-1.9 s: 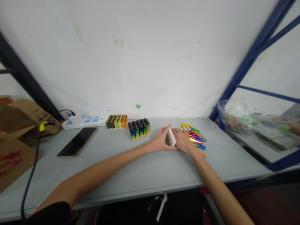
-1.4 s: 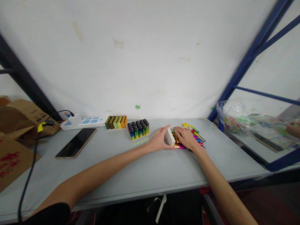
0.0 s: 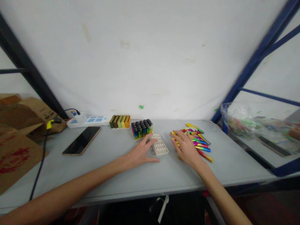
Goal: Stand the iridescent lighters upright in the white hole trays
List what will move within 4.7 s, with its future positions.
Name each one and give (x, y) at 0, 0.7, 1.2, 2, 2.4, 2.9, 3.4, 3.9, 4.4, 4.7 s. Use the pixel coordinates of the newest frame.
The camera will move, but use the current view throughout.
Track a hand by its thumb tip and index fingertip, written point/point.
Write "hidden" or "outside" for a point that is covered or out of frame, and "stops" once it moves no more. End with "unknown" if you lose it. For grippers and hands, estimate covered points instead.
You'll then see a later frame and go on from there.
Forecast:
white hole tray: (159, 145) (151, 145) (128, 152) (145, 125) stops
white hole tray: (142, 137) (142, 137) (140, 137) (153, 148) (152, 147) (156, 147) (159, 140) (156, 141) (166, 137) (168, 137)
batch of iridescent lighters: (142, 128) (142, 128) (139, 129) (153, 139) (152, 139) (155, 137) (165, 137) (163, 138) (173, 137) (175, 136)
left hand: (159, 162)/(158, 141) (149, 157)/(148, 149) (122, 164)/(124, 160) (142, 129)/(142, 122) (142, 129)/(142, 129) (141, 130)/(141, 134) (156, 147)/(155, 128) (161, 154)/(155, 127) (172, 149)/(167, 124) (175, 149)/(170, 123)
right hand: (173, 141)/(169, 136) (172, 143)/(169, 138) (134, 133)/(136, 122) (148, 142)/(151, 130) (144, 141)/(145, 132) (149, 129)/(156, 129) (162, 124)/(163, 128) (161, 128)/(160, 128) (171, 122)/(173, 125) (174, 121)/(175, 127)

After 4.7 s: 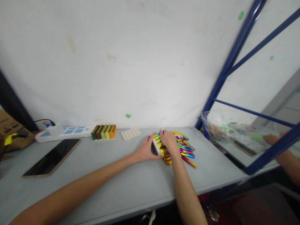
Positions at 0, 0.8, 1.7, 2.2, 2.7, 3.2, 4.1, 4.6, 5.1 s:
batch of iridescent lighters: (162, 145) hidden (168, 144) (169, 148) (169, 149) (170, 147) stops

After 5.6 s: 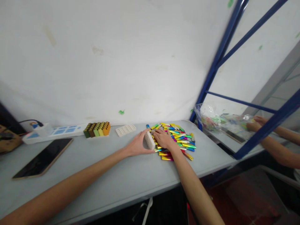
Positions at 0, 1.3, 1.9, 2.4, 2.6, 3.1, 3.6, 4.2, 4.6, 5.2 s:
white hole tray: (126, 130) (126, 130) (126, 130) (126, 130) (125, 127) (126, 135) (126, 138) (126, 138) (126, 140) (131, 143)
white hole tray: (150, 141) (138, 144) (130, 149) (129, 134) (130, 132) (126, 146) (125, 149) (126, 150) (126, 152) (129, 157)
blue-gold iridescent lighter: hidden hidden hidden hidden hidden hidden hidden (154, 148) (154, 147) (148, 134)
left hand: (155, 152)/(151, 129) (146, 153)/(141, 134) (128, 164)/(129, 149) (130, 142)/(127, 139) (131, 139)/(130, 129) (127, 152)/(130, 140) (126, 157)/(131, 144) (126, 157)/(132, 143) (128, 160)/(133, 146) (134, 168)/(140, 151)
right hand: (155, 135)/(151, 134) (149, 139)/(147, 135) (148, 135)/(147, 136) (153, 131)/(152, 132) (156, 129)/(154, 131) (156, 130)/(155, 132) (159, 129)/(158, 131) (150, 147)/(149, 144) (149, 149)/(149, 147) (147, 137)/(144, 134)

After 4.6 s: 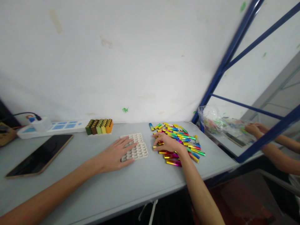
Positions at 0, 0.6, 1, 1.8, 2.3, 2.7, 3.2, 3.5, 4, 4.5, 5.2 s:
white hole tray: (132, 138) (139, 142) (136, 143) stops
white hole tray: (135, 151) (140, 157) (139, 157) (135, 154) stops
blue-gold iridescent lighter: (159, 148) (154, 133) (136, 131) (130, 137) (127, 133) stops
blue-gold iridescent lighter: hidden hidden hidden hidden hidden (158, 148) (147, 131) (136, 131) (134, 133) stops
left hand: (132, 159)/(137, 145) (139, 168)/(145, 150) (141, 169)/(145, 150) (142, 168)/(145, 150) (140, 166)/(144, 149) (137, 163)/(143, 147) (131, 163)/(135, 146) stops
right hand: (154, 149)/(154, 147) (152, 136)/(149, 133) (135, 136)/(136, 133) (129, 141)/(133, 140) (136, 137)/(135, 132) (158, 151)/(157, 149) (145, 133)/(144, 131) (135, 135)/(136, 134) (133, 137)/(135, 137) (133, 136)/(135, 134) (163, 149)/(162, 147)

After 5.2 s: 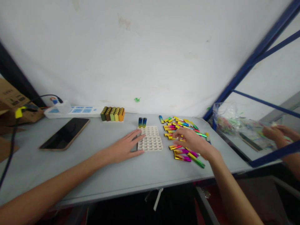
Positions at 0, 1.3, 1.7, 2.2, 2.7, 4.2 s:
magenta-gold iridescent lighter: (174, 138) (150, 124) stops
gold iridescent lighter: hidden hidden hidden hidden (169, 135) (154, 123)
right hand: (173, 142)/(173, 140) (147, 126)/(153, 129) (147, 126)/(149, 126) (160, 129)/(159, 126) (172, 137)/(171, 137) (152, 126)/(154, 126)

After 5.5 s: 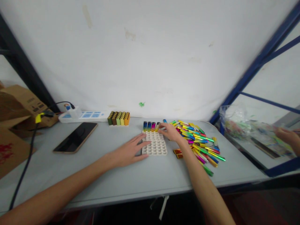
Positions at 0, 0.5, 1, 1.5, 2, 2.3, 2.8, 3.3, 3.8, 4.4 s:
magenta-gold iridescent lighter: hidden (172, 131) (174, 131) (169, 126) (166, 129) (165, 129) (163, 128) stops
right hand: (159, 131)/(158, 129) (172, 129)/(170, 128) (172, 133)/(170, 130) (167, 127)/(166, 127) (163, 128)/(166, 128) (161, 130)/(167, 132) (162, 129)/(161, 127) (161, 130)/(161, 127) (161, 131)/(161, 130) (161, 131)/(162, 132)

